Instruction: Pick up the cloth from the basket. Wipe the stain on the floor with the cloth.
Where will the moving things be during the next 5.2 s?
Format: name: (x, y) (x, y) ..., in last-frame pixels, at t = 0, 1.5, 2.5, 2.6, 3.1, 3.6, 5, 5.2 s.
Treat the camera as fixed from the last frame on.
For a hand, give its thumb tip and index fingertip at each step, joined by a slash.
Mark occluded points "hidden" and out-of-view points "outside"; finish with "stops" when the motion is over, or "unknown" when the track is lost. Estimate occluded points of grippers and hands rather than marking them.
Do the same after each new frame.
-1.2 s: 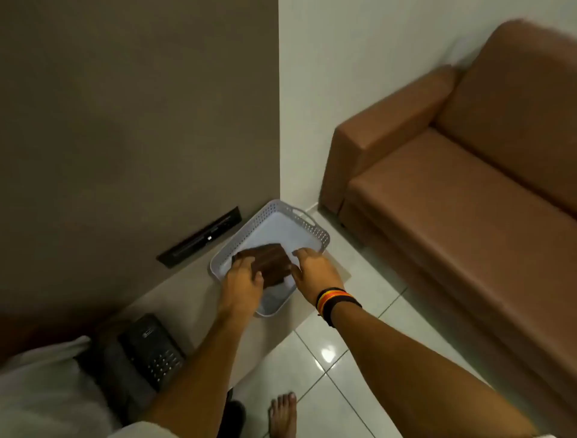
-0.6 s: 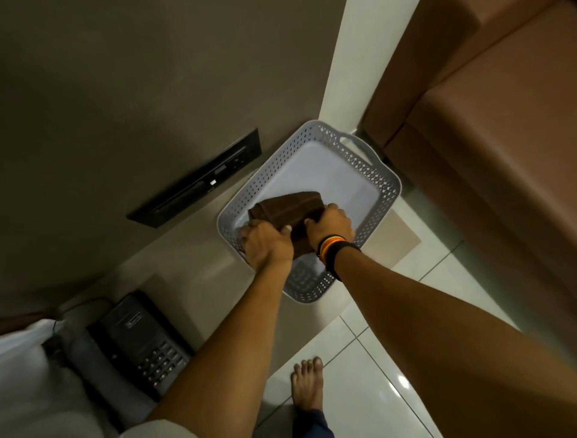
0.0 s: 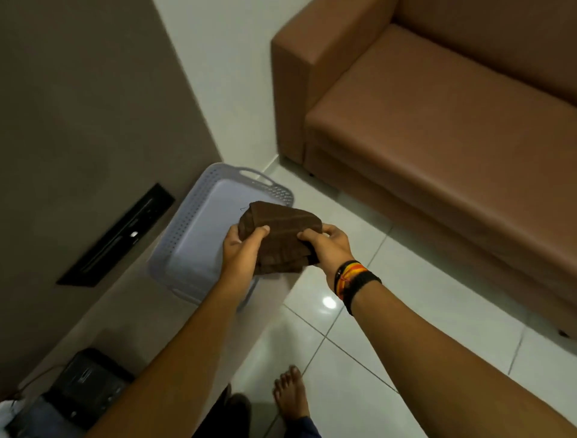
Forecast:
folded dark brown cloth: (280, 237) outside (505, 399) (515, 417) (514, 424) outside outside outside
left hand: (266, 228)/(258, 222) (477, 412)/(483, 357) (472, 409)/(479, 355) (473, 409)/(479, 355) (474, 409)/(479, 356) (473, 410)/(481, 356) (477, 417)/(474, 402) outside/(462, 418)
right hand: (299, 233)/(308, 229) (500, 435)/outside (494, 389)/(505, 377) (505, 408)/(516, 395) (503, 413)/(515, 400) (480, 430)/(496, 421) outside outside

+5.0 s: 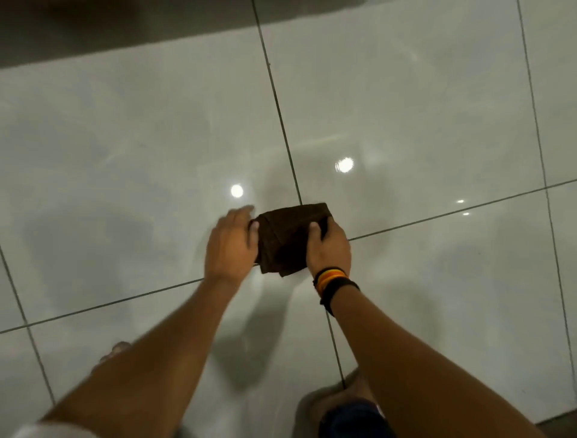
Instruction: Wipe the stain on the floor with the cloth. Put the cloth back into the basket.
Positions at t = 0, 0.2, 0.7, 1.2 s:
folded dark brown cloth: (290, 238) (292, 238) (232, 284) hidden
left hand: (253, 223)/(248, 205) (288, 240)/(258, 234) (200, 274)/(190, 263) unknown
right hand: (313, 222)/(328, 218) (313, 233)/(334, 218) (255, 289)/(263, 275) unknown

